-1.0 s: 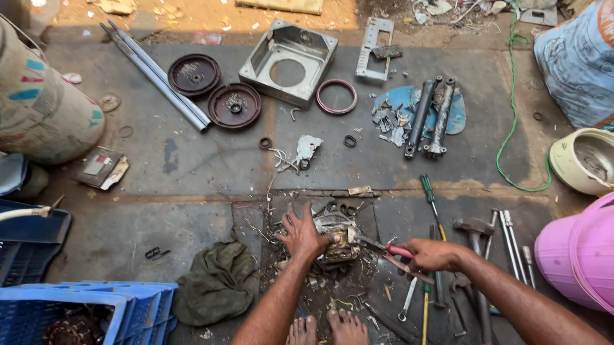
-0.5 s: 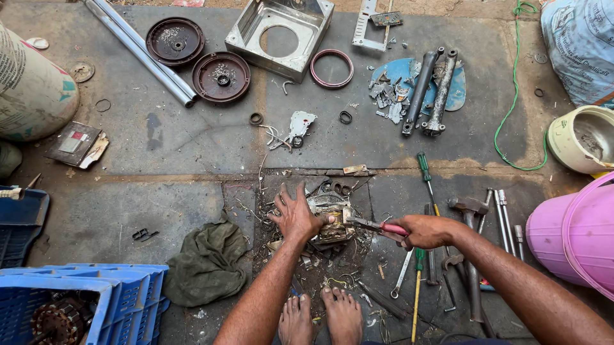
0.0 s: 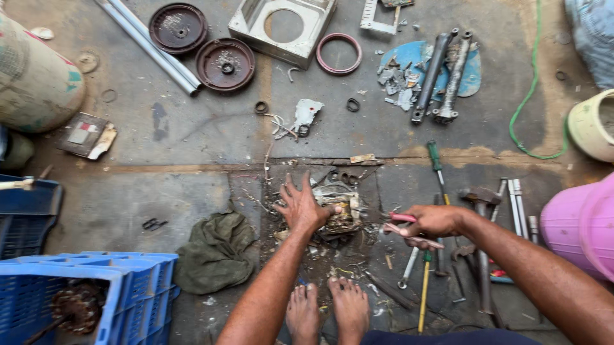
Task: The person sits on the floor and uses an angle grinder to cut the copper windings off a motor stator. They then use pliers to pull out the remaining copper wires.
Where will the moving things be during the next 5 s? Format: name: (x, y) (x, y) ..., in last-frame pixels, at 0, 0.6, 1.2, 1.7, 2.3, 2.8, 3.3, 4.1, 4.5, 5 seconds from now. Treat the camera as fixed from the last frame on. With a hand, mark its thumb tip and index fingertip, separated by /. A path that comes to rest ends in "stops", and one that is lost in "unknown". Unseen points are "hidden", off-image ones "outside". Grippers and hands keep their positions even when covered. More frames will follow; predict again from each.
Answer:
pink-handled pliers: (395, 222) (402, 210) (392, 201) (386, 195) (390, 198) (411, 216) (405, 225) (434, 230) (457, 230) (471, 237)
left hand: (340, 212)/(305, 173) (338, 214)/(306, 174) (342, 214)/(309, 174) (339, 216)/(308, 173) (340, 216)/(306, 173) (349, 230)/(303, 195) (373, 240)/(309, 234) (332, 248)/(310, 192) (300, 218)/(301, 161) (311, 238)/(321, 183)
right hand: (398, 238)/(395, 237) (417, 227)/(409, 217) (419, 208)/(398, 199) (412, 204)/(408, 198) (414, 202)/(414, 199) (414, 231)/(416, 232) (405, 245)/(409, 242) (431, 246)/(432, 241) (448, 244)/(449, 236) (459, 242)/(460, 240)

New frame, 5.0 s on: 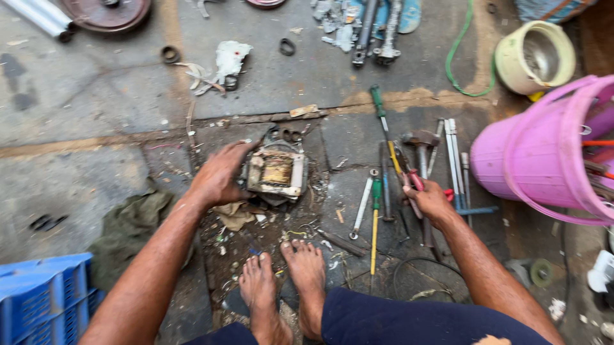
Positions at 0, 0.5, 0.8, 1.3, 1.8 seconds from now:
pink-handled pliers: (411, 177) (426, 165) (416, 167) (402, 165) (402, 165)
angle grinder: (525, 274) (525, 274) (525, 274) (525, 274) (546, 309)
left hand: (251, 203)/(254, 140) (278, 209)/(247, 169) (273, 205)/(245, 166) (279, 214)/(238, 167) (263, 250)/(258, 236)
right hand: (401, 184)/(401, 182) (411, 176)/(439, 167) (401, 180)/(434, 168) (398, 194)/(423, 181) (521, 287)/(554, 303)

